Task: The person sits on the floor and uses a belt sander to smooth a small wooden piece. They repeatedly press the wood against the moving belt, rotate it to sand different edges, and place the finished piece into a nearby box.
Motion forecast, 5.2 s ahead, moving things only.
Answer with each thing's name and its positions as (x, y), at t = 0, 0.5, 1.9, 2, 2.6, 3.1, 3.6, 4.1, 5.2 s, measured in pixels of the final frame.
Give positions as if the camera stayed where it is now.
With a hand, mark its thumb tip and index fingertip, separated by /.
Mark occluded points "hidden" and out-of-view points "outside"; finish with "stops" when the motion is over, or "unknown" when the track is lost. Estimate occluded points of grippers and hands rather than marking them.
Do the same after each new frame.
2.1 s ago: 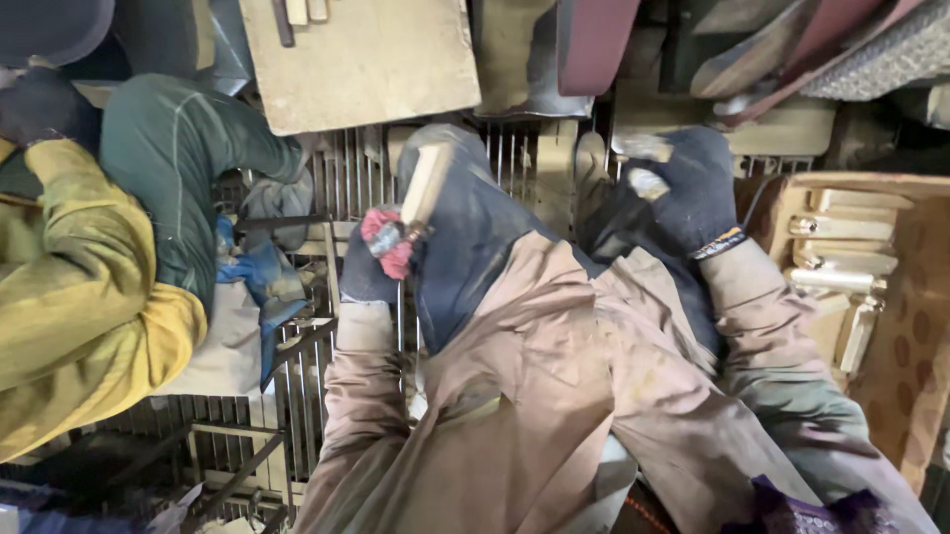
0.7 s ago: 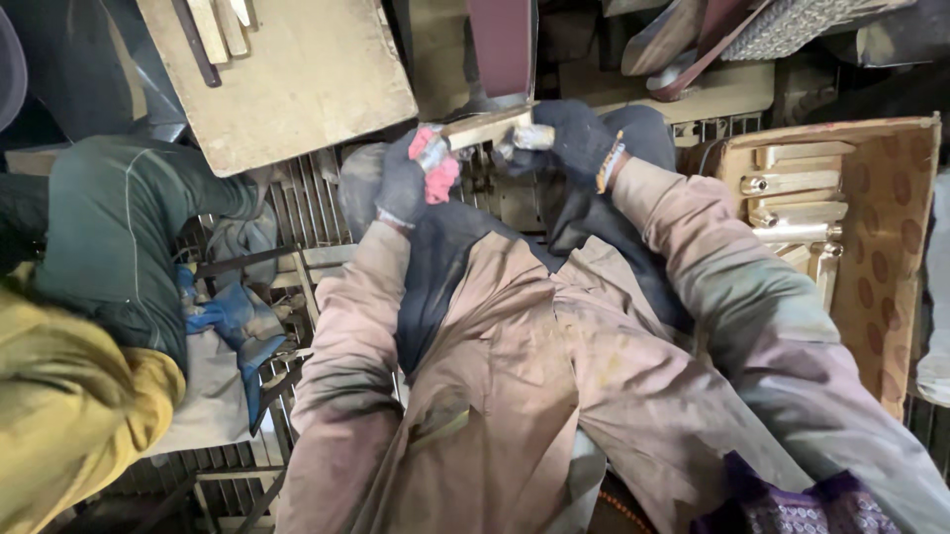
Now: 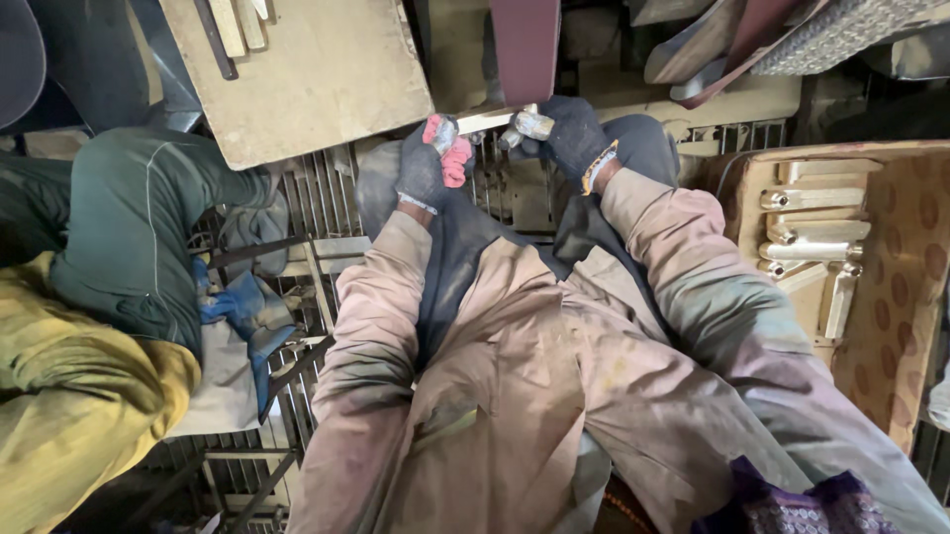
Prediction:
pale flat handle piece with rounded tip: (490, 120) (493, 118) (548, 121) (549, 148) (499, 128) (490, 116) (492, 114) (501, 108) (510, 105)
left hand: (436, 114)/(445, 144) (440, 109)/(455, 142) (492, 133)/(490, 134) (489, 156)/(491, 152) (445, 139)/(446, 137) (441, 118)/(442, 133) (443, 108)/(448, 134) (442, 104)/(452, 134) (458, 98)/(464, 129)
right hand: (522, 118)/(519, 128) (527, 117)/(529, 127) (581, 131)/(572, 129) (585, 161)/(578, 153) (530, 140)/(524, 128) (516, 126)/(522, 125) (517, 116)/(515, 118) (523, 114)/(520, 118) (536, 110)/(533, 110)

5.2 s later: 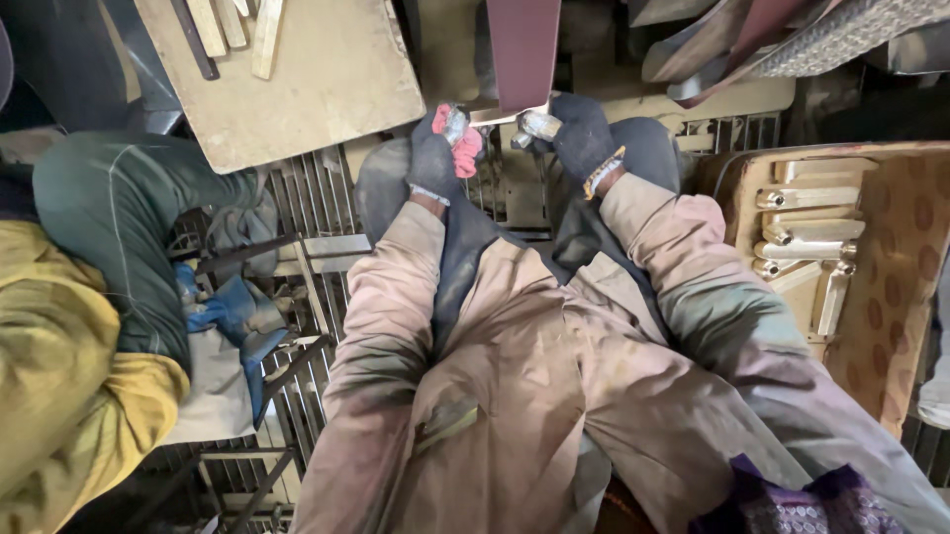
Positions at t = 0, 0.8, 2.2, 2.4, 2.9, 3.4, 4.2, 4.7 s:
pale flat handle piece with rounded tip: (502, 114) (513, 114) (534, 167) (546, 187) (540, 115) (540, 109) (537, 108) (533, 111)
left hand: (449, 107)/(455, 138) (461, 116)/(460, 133) (477, 189)/(476, 183) (483, 204)/(487, 203) (489, 128)/(486, 130) (493, 124)/(486, 127) (485, 123)/(480, 118) (486, 130)/(479, 126)
right hand: (529, 121)/(526, 121) (539, 123)/(535, 120) (570, 176)/(565, 154) (575, 196)/(571, 161) (563, 120)/(558, 107) (574, 106)/(568, 102) (566, 105)/(560, 91) (564, 110)/(557, 93)

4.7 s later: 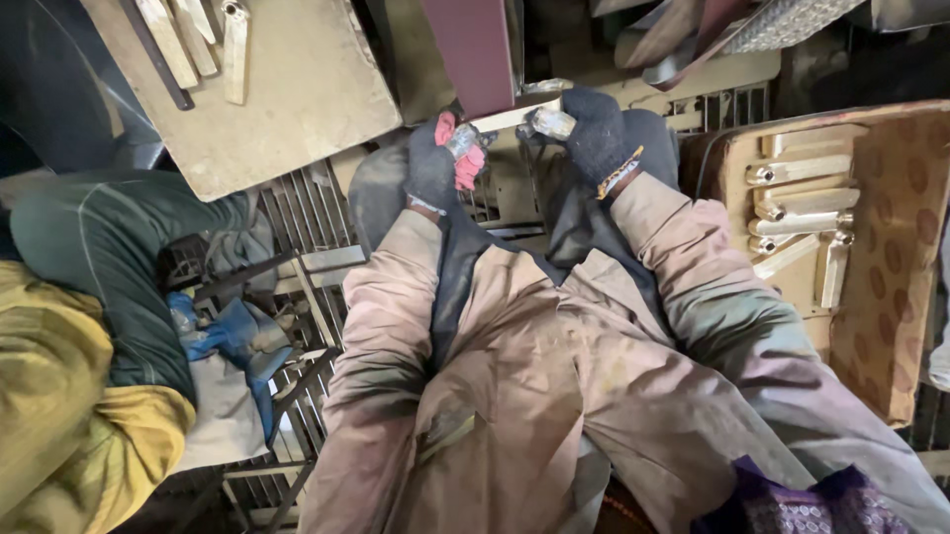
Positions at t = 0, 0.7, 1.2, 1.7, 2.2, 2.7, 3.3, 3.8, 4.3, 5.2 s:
pale flat handle piece with rounded tip: (512, 117) (506, 120) (511, 145) (543, 217) (524, 116) (524, 104) (516, 111) (511, 109) (537, 188) (535, 218)
left hand: (468, 139)/(462, 135) (462, 137)/(454, 135) (470, 187)/(470, 180) (492, 270)/(500, 261) (472, 134)/(476, 135) (479, 116)/(467, 111) (473, 132)/(462, 123) (471, 127)/(460, 121) (493, 245)/(490, 241) (461, 257)/(475, 273)
right hand: (541, 117)/(533, 100) (535, 119)/(529, 98) (548, 154)/(549, 134) (581, 248)/(562, 202) (560, 124)/(557, 116) (552, 95)/(546, 92) (543, 99)/(536, 87) (539, 98)/(533, 90) (576, 200)/(560, 167) (586, 249)/(562, 194)

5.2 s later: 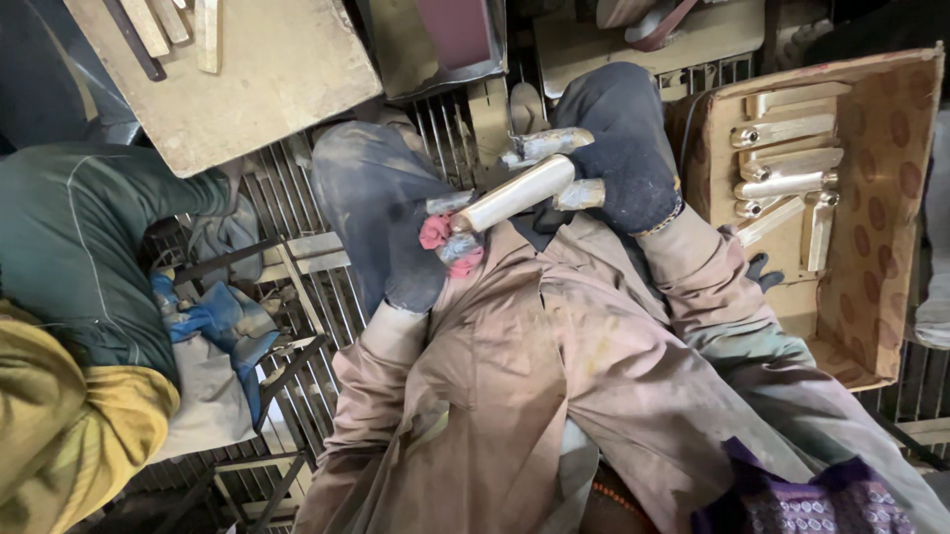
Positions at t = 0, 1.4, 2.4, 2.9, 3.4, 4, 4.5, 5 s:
pale flat handle piece with rounded tip: (517, 194) (455, 88) (580, 151) (766, 168) (723, 154) stops
pale flat handle piece with rounded tip: (208, 30) (208, 30) (208, 30) (208, 30) (208, 30) (208, 30) (208, 30) (236, 13)
left hand: (442, 235)/(457, 251) (398, 92)/(398, 107) (540, 210)/(536, 207) (546, 213)/(554, 211) (530, 209)/(532, 205) (382, 147)/(386, 145) (234, 75)/(220, 72) (231, 49)/(225, 46)
right hand: (554, 207)/(529, 152) (477, 76)/(472, 84) (659, 115)/(617, 82) (850, 155)/(838, 117) (843, 137)/(849, 110) (552, 119)/(540, 90) (547, 103)/(541, 81) (548, 96)/(542, 74)

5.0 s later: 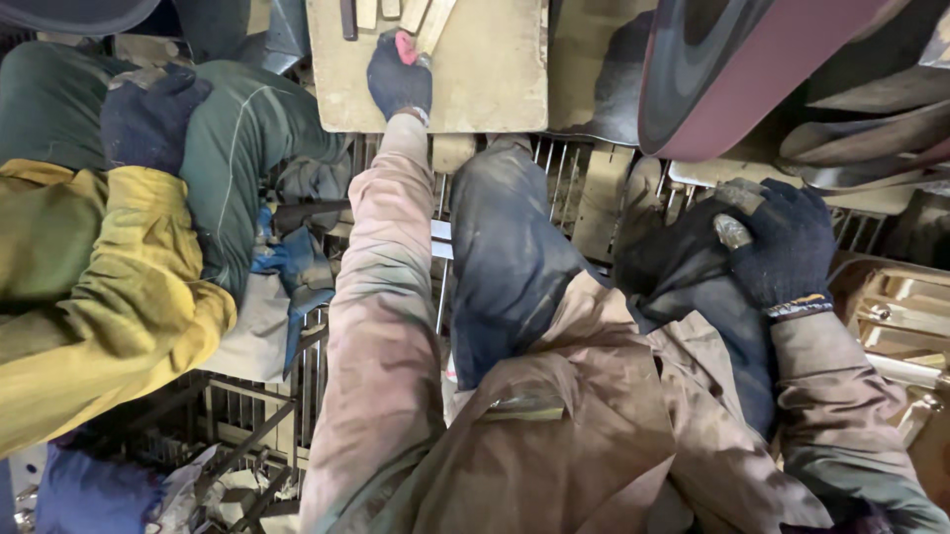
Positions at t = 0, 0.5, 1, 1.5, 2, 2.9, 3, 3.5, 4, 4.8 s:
pale flat handle piece with rounded tip: (436, 21) (443, 14) (424, 134) (521, 226) (648, 293) (605, 168) (602, 167) (597, 159) (601, 155) (618, 149)
left hand: (412, 46)/(408, 42) (435, 41)/(430, 49) (398, 154)/(400, 156) (454, 244)/(460, 242) (559, 289)/(556, 279) (544, 169)/(529, 169) (546, 164)/(530, 165) (546, 159)/(530, 157) (550, 157)/(534, 155) (562, 155)/(554, 152)
right hand: (719, 222)/(722, 200) (722, 226)/(722, 199) (723, 229)/(725, 206) (678, 265)/(688, 230) (680, 327)/(685, 279) (643, 184)/(627, 179) (638, 177)/(625, 173) (629, 165)/(628, 171) (635, 162)/(631, 160) (650, 160)/(646, 167)

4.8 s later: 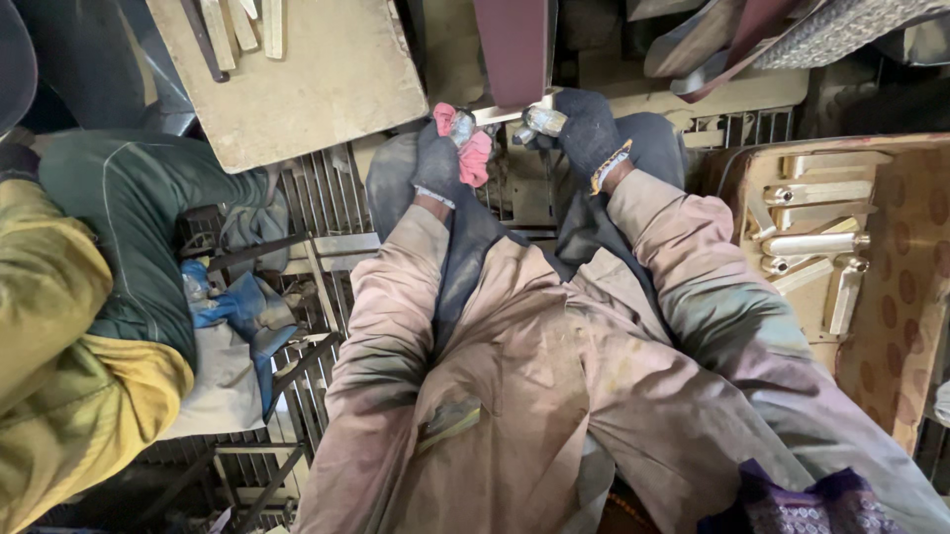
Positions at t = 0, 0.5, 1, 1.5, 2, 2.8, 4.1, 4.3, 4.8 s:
pale flat handle piece with rounded tip: (506, 113) (517, 112) (529, 103) (540, 160) (503, 146) (483, 114) (500, 115) (503, 115) (550, 117)
left hand: (467, 134)/(459, 133) (474, 128)/(463, 112) (483, 128)/(475, 114) (477, 175)/(475, 173) (440, 164)/(436, 161) (445, 124)/(433, 121) (460, 124)/(451, 119) (461, 120)/(452, 117) (494, 113)/(500, 122)
right hand: (531, 114)/(531, 122) (542, 113)/(538, 117) (551, 106)/(545, 104) (573, 181)/(570, 167) (536, 172)/(529, 157) (510, 122)/(509, 125) (522, 119)/(521, 122) (524, 118)/(523, 122) (565, 124)/(557, 122)

